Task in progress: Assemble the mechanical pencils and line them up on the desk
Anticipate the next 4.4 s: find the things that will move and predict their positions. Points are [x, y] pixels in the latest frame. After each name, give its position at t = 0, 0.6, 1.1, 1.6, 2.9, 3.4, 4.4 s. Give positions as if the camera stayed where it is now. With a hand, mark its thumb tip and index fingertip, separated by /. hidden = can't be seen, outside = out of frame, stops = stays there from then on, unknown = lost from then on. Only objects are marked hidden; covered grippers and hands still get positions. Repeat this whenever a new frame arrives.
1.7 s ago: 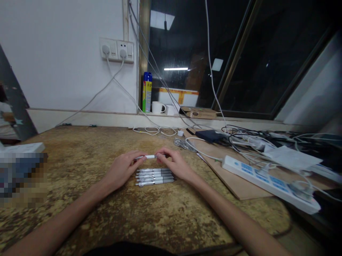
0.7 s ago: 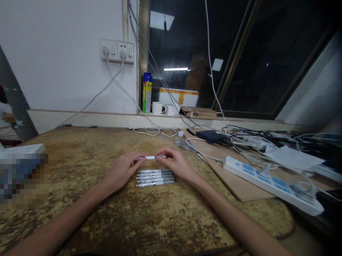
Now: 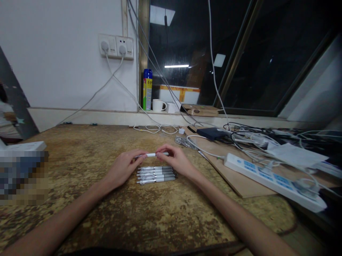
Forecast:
white mechanical pencil: [151, 154] [142, 150] [139, 148] [139, 148] [139, 152] [139, 151] [138, 148]
thin dark refill: hidden [157, 147] [159, 145] [159, 145] [159, 141] [161, 141] [163, 138]
left hand: [147, 157]/[150, 157] [141, 151]/[144, 151] [139, 149]/[142, 149] [140, 150]/[142, 149] [140, 153]/[143, 153] [140, 152]/[142, 152] [139, 150]/[141, 149]
right hand: [157, 154]/[156, 154] [166, 146]/[164, 144] [172, 143]/[170, 141] [170, 142]/[168, 147] [170, 142]/[168, 140] [172, 138]/[169, 145] [173, 139]/[171, 144]

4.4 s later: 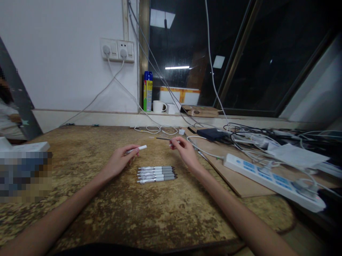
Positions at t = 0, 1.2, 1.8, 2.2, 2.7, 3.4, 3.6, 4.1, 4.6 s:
white mechanical pencil: [138, 149] [139, 148] [143, 151] [144, 152] [143, 151] [142, 149] [144, 150] [149, 153] [149, 154]
thin dark refill: [162, 139] [161, 144] [156, 148] [156, 150] [155, 150] [154, 147] [154, 149] hidden hidden
left hand: [139, 150]/[141, 149] [139, 149]/[142, 148] [144, 153]/[147, 151] [145, 153]/[148, 151] [143, 152]/[147, 150] [143, 150]/[145, 151] [144, 152]/[147, 152] [146, 155]/[150, 155] [148, 157]/[151, 155]
right hand: [172, 139]/[171, 144] [171, 139]/[170, 148] [163, 147]/[162, 148] [160, 149]/[160, 153] [163, 145]/[159, 152] [165, 144]/[164, 143] [161, 149]/[162, 146] [157, 153]/[157, 151] [160, 153]/[156, 152]

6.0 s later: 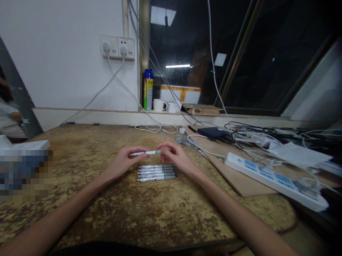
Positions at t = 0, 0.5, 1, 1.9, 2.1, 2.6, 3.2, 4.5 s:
white mechanical pencil: [150, 153] [150, 153] [150, 153] [150, 154] [145, 150] [140, 156] [171, 142] [172, 139]
left hand: [149, 155]/[152, 153] [149, 155]/[152, 153] [149, 155]/[152, 153] [149, 155]/[150, 156] [146, 148]/[147, 149] [146, 148]/[146, 159] [138, 144]/[144, 151] [139, 145]/[144, 152]
right hand: [162, 151]/[157, 150] [161, 151]/[156, 151] [159, 152]/[155, 152] [160, 151]/[155, 151] [156, 154]/[151, 150] [143, 138]/[140, 145] [183, 126]/[179, 130] [185, 124]/[179, 126]

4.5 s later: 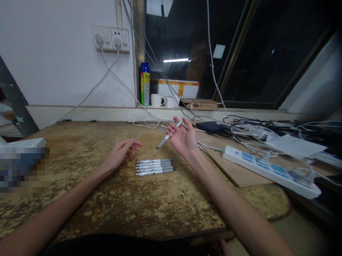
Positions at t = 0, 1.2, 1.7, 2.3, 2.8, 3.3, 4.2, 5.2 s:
white mechanical pencil: [169, 134] [170, 136] [170, 135] [171, 135] [171, 136] [171, 136] [172, 136] [148, 148]
left hand: [136, 140]/[142, 147] [137, 140]/[142, 147] [137, 142]/[142, 149] [139, 145]/[143, 152] [140, 145]/[144, 153] [140, 145]/[144, 153] [141, 146]/[145, 154] [142, 148]/[142, 150]
right hand: [182, 118]/[176, 120] [181, 119]/[177, 119] [181, 121]/[178, 120] [184, 120]/[180, 119] [183, 121]/[180, 119] [184, 121]/[180, 119] [179, 121]/[179, 126] [154, 147]/[154, 149]

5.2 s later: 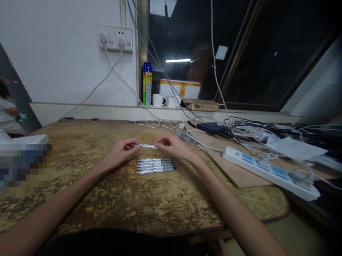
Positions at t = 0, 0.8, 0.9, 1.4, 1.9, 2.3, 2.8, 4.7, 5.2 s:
white mechanical pencil: [149, 146] [151, 157] [151, 157] [152, 158] [153, 157] [153, 157] [153, 157] [154, 143] [154, 142]
row of white and grey pencils: [156, 166] [156, 166] [156, 166] [156, 166] [156, 166] [156, 166] [156, 166] [154, 148] [153, 147]
left hand: [142, 147]/[142, 149] [142, 156]/[144, 156] [142, 156]/[144, 157] [142, 155]/[144, 157] [135, 149]/[138, 150] [132, 147]/[136, 148] [135, 145]/[137, 140] [144, 134]/[145, 132] [143, 133]/[144, 132]
right hand: [154, 146]/[154, 148] [157, 157]/[158, 158] [157, 157]/[158, 158] [157, 155]/[157, 157] [173, 140]/[168, 141] [175, 141]/[170, 141] [171, 150]/[168, 146] unknown

